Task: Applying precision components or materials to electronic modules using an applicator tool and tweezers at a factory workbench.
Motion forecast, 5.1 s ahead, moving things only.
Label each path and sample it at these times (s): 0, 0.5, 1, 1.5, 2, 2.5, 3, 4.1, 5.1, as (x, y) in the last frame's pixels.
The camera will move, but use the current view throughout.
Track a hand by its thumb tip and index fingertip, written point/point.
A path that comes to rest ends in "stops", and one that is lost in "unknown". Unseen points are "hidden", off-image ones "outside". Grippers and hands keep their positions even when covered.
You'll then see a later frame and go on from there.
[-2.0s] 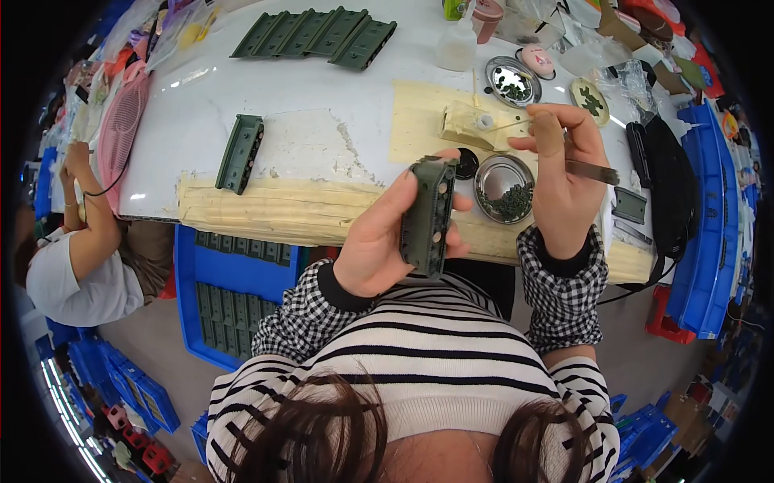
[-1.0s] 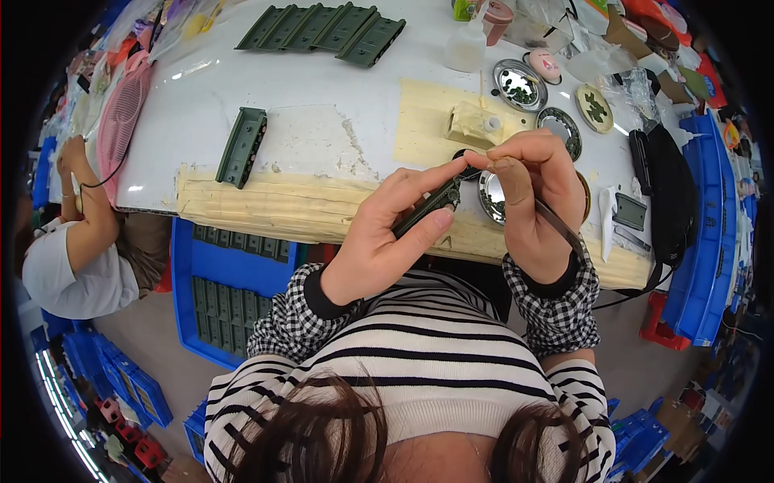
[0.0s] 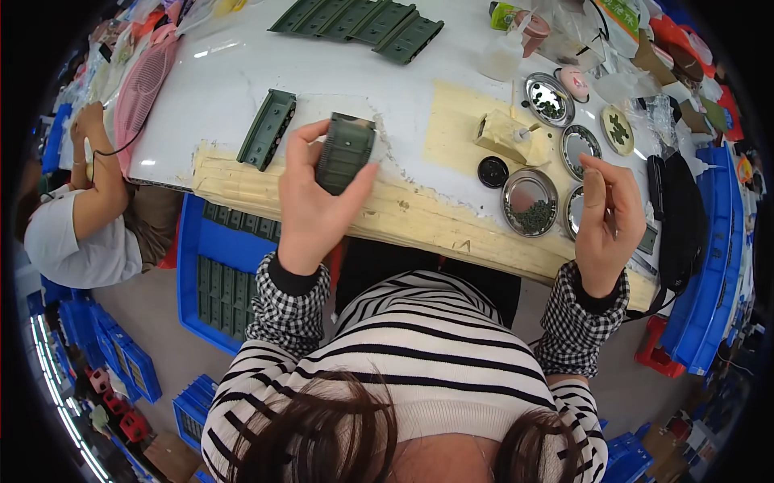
green plastic panel: (345, 153) (303, 135) (298, 138) (298, 138) (308, 121) (284, 119) stops
green plastic panel: (266, 129) (269, 110) (248, 109) stops
green plastic panel: (409, 39) (409, 39) (409, 39) (409, 39) (409, 39) (409, 39) (404, 52) (365, 153) (463, 207)
metal tweezers: (610, 220) (604, 227) (602, 227) (605, 236) (598, 242) (590, 248) (592, 253) (574, 243) (575, 234)
left hand: (372, 167)/(334, 126) (285, 122)/(262, 107) (205, 118)/(214, 121) (335, 47)/(315, 56) (311, 131)/(293, 107) (368, 69)/(366, 46) (395, 62)/(395, 47) (349, 162)/(351, 112) (471, 194)/(481, 211)
right hand: (593, 170)/(586, 160) (581, 187)/(580, 179) (575, 189)/(575, 183) (579, 195)/(579, 188) (577, 208)/(574, 202) (565, 219)/(568, 211) (570, 224)/(568, 217) (583, 222)/(549, 216) (540, 217)/(532, 210)

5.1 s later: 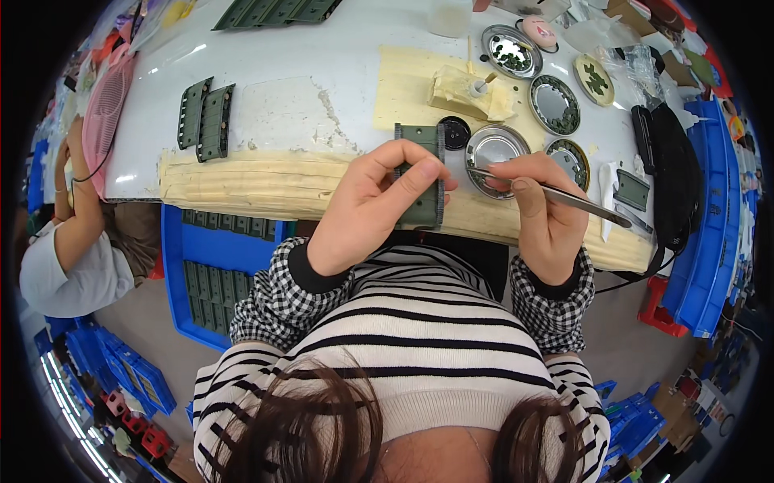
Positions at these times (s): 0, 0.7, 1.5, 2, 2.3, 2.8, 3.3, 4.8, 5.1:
green plastic panel: (420, 176) (430, 191) (430, 191) (430, 191) (430, 190) (381, 162) (375, 160) (388, 158) (387, 160)
metal tweezers: (550, 193) (502, 253) (492, 254) (491, 254) (489, 253) (522, 161) (518, 157) (515, 216) (512, 222)
left hand: (425, 161)/(441, 178) (422, 155)/(435, 183) (415, 150)/(435, 182) (415, 150)/(439, 181) (416, 155)/(439, 183) (392, 167)/(381, 110) (374, 151)/(376, 114) (376, 145)/(388, 122) (374, 147)/(387, 123)
right hand: (507, 178)/(498, 171) (451, 247)/(448, 202) (441, 254)/(444, 200) (440, 252)/(442, 201) (441, 248)/(443, 200) (489, 144)/(478, 137) (482, 141)/(473, 132) (475, 194)/(457, 178) (470, 203)/(456, 182)

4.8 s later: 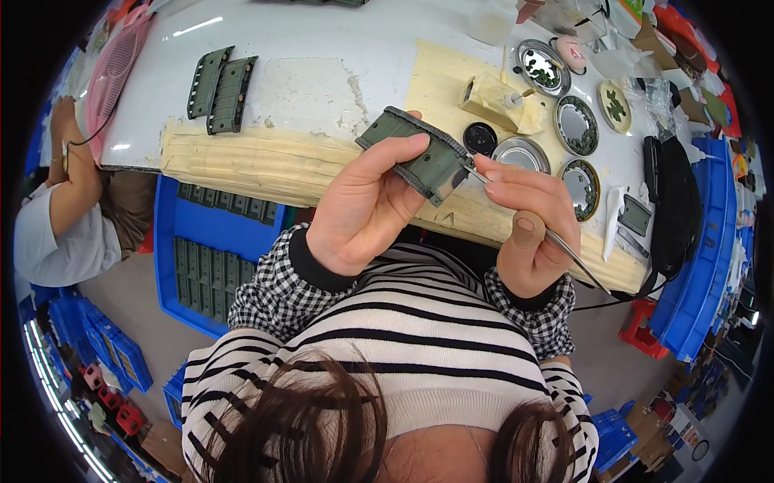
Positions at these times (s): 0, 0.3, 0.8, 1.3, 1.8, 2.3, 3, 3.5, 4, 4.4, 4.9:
green plastic panel: (415, 155) (415, 156) (422, 157) (426, 157) (425, 159) (423, 161) (394, 130) (414, 140) (431, 153) (427, 159) (411, 159)
metal tweezers: (541, 229) (537, 235) (540, 251) (538, 257) (533, 258) (534, 257) (540, 268) (525, 272) (515, 268) (510, 272) (542, 265)
left hand: (406, 139)/(420, 118) (405, 141)/(418, 118) (409, 142)/(428, 114) (415, 145)/(426, 113) (414, 151)/(426, 117) (412, 150)/(424, 116) (317, 94)/(396, 117) (331, 95)/(410, 120) (352, 96)/(435, 111) (364, 105)/(430, 115) (345, 119)/(394, 101)
right hand: (504, 203)/(490, 185) (499, 211)/(489, 190) (498, 239)/(497, 200) (502, 237)/(501, 198) (503, 238)/(504, 201) (509, 247)/(503, 203) (481, 282)/(498, 219) (470, 255)/(487, 220) (470, 230)/(479, 207) (468, 235)/(472, 212) (493, 250)/(499, 215)

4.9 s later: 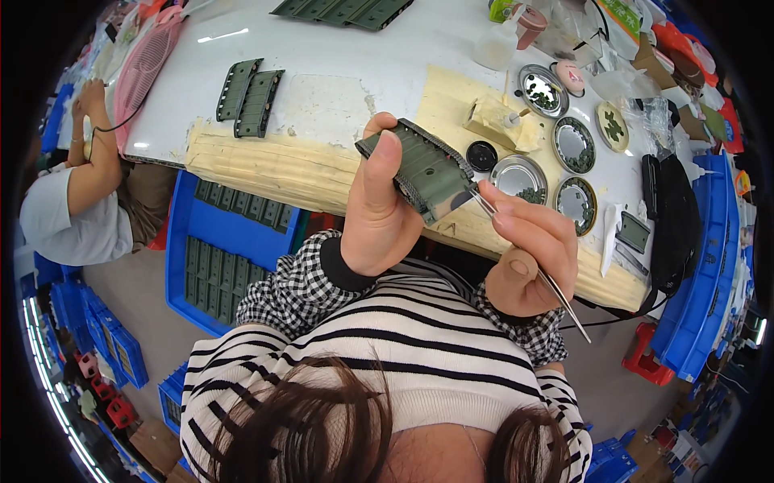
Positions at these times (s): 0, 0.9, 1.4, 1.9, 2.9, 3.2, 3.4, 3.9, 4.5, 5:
green plastic panel: (417, 168) (419, 168) (419, 167) (423, 165) (421, 172) (438, 187) (440, 190) (443, 194) (470, 211) (470, 206)
metal tweezers: (532, 262) (530, 262) (520, 267) (527, 262) (553, 215) (552, 215) (549, 214) (561, 215) (565, 217) (553, 231)
left hand: (362, 129)/(405, 118) (370, 145)/(394, 113) (372, 143)/(392, 116) (380, 135)/(401, 113) (430, 171)/(417, 114) (441, 175)/(456, 173) (441, 173)/(455, 182) (442, 170)/(455, 189) (462, 170)/(471, 208) (460, 165)/(477, 196)
right hand: (487, 249)/(492, 216) (484, 240)/(492, 212) (477, 239)/(487, 210) (486, 239)/(490, 211) (521, 197)/(518, 195) (520, 198)/(519, 194) (516, 200)/(517, 194) (531, 196)/(523, 191) (542, 203)/(518, 194) (511, 210)/(503, 193)

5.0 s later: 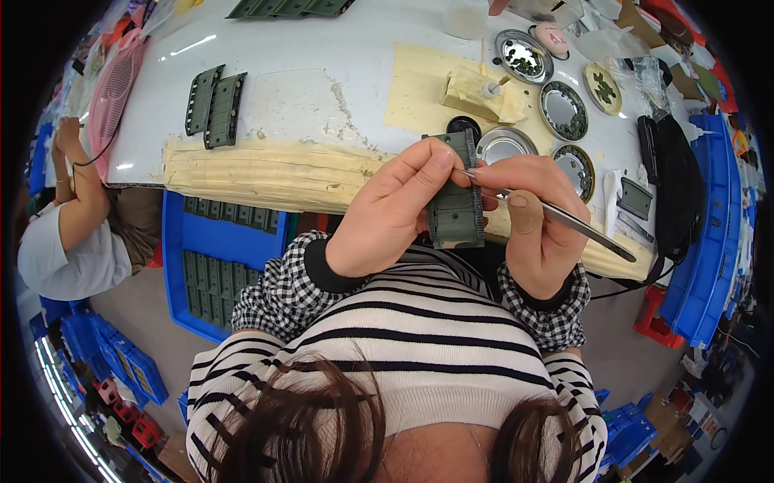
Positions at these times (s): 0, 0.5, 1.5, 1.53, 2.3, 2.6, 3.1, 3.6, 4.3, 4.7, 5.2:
green plastic panel: (453, 190) (453, 191) (397, 135) (396, 134) (406, 134) (408, 135) (412, 134) (416, 134) (458, 170) (456, 167) (415, 125)
metal tweezers: (547, 210) (545, 210) (561, 181) (562, 190) (521, 204) (519, 214) (516, 239) (553, 219) (504, 194) (510, 199) (526, 213)
left hand: (437, 146)/(460, 177) (438, 150)/(465, 177) (391, 138)/(379, 81) (392, 138)/(380, 80) (399, 138)/(386, 85) (403, 140)/(385, 83) unknown
right hand: (498, 191)/(488, 173) (498, 188)/(484, 173) (515, 153)/(503, 149) (511, 160)/(499, 156) (462, 187)/(455, 174) (453, 197)/(452, 176) (447, 219)/(452, 188) (533, 218)/(509, 170) (469, 173)/(465, 139) (467, 176)/(468, 144) (462, 231)/(510, 147)

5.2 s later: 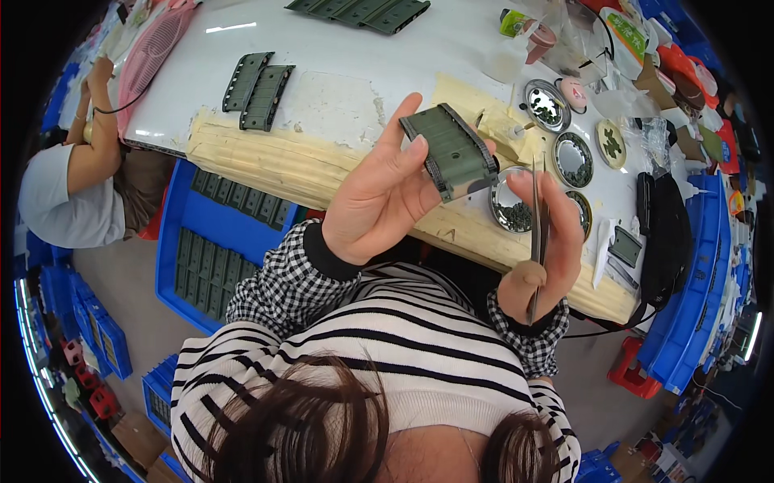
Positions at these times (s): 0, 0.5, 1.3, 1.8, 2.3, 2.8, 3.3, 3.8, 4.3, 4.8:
green plastic panel: (449, 150) (460, 151) (456, 144) (459, 148) (454, 145) (453, 145) (457, 149) (451, 132) (456, 136) (452, 142)
metal tweezers: (536, 239) (526, 277) (522, 273) (527, 267) (523, 265) (533, 265) (544, 265) (548, 248) (538, 240) (536, 249)
left hand: (413, 131)/(434, 96) (436, 143)/(440, 91) (435, 141)/(434, 87) (432, 140)/(443, 92) (427, 141)/(436, 93) (430, 143)/(434, 92) (425, 135)/(441, 94) (400, 105)/(450, 123) (399, 110)/(457, 121) (398, 110)/(434, 115)
right hand: (479, 248)/(530, 182) (470, 264)/(495, 226) (475, 250)/(492, 216) (479, 252)/(492, 217) (476, 245)/(487, 215) unknown

